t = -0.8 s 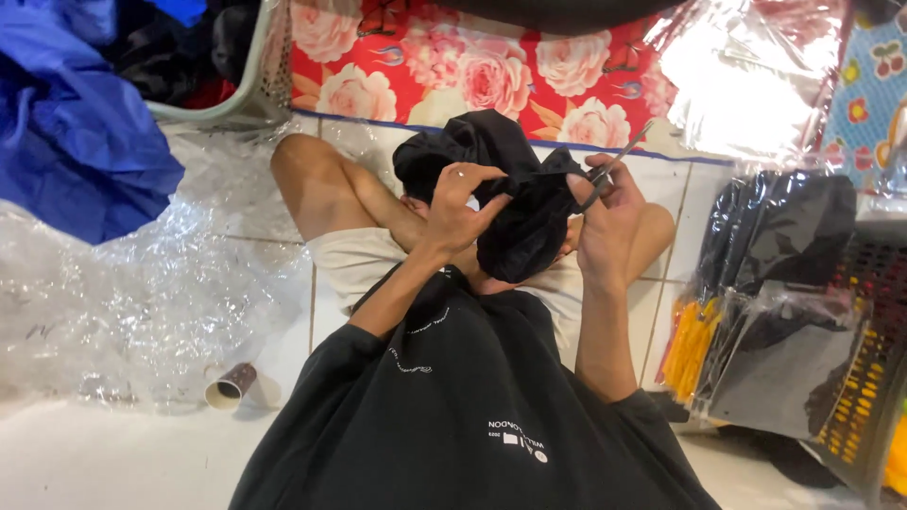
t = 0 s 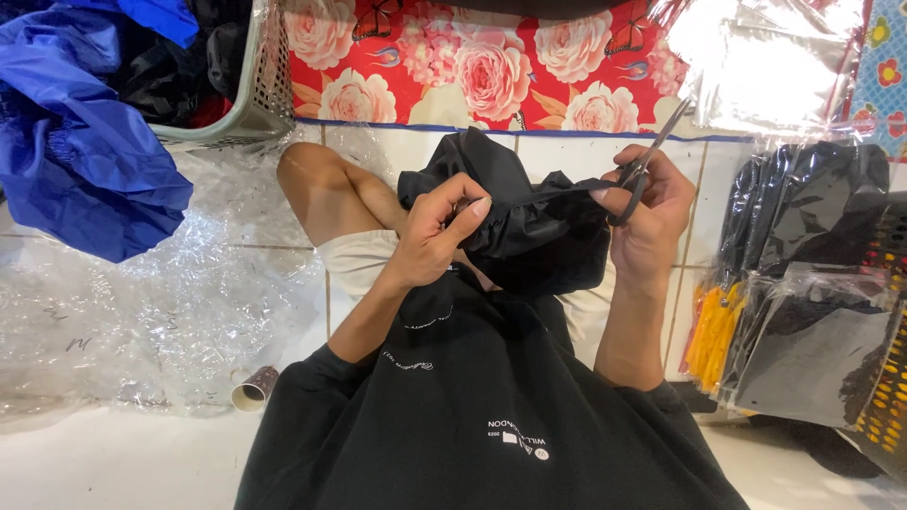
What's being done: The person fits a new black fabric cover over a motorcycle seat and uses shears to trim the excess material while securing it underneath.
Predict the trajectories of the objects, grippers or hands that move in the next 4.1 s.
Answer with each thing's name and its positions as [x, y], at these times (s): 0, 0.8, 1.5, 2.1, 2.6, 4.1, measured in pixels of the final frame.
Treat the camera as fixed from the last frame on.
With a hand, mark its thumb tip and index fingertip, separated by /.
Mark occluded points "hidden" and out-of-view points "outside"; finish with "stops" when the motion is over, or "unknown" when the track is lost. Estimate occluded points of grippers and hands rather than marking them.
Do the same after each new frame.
black fabric cover: [517, 213] [508, 200] [515, 148] [491, 157] [477, 149] [489, 156]
black-handled metal shears: [649, 156] [625, 150] [563, 198] [577, 171] [572, 157] [588, 162]
left hand: [483, 199]/[495, 212] [486, 189]/[498, 195] [495, 188]/[506, 175] [494, 194]/[499, 188] [487, 190]/[490, 186] [511, 235]/[483, 144]
right hand: [595, 185]/[621, 161] [570, 172]/[606, 134] [511, 201]/[544, 177] [523, 193]/[550, 164] [526, 185]/[548, 160] [528, 182]/[565, 171]

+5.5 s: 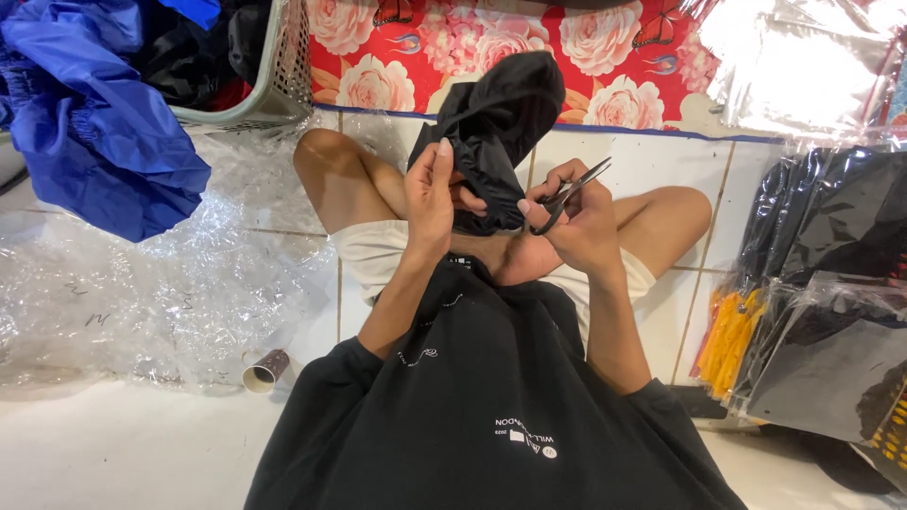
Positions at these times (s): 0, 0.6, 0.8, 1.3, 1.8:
black fabric cover: [490, 135] [504, 145] [513, 158] [521, 149] [513, 164]
black-handled metal shears: [572, 187] [575, 164] [606, 163] [615, 167] [593, 170]
left hand: [445, 147]/[463, 166] [493, 168]/[502, 182] [471, 155]/[485, 182] [479, 161]/[489, 186] [523, 222]/[514, 187]
right hand: [520, 205]/[547, 194] [529, 166]/[553, 166] [549, 162]/[580, 165] [562, 159]/[593, 167] [551, 174]/[566, 175]

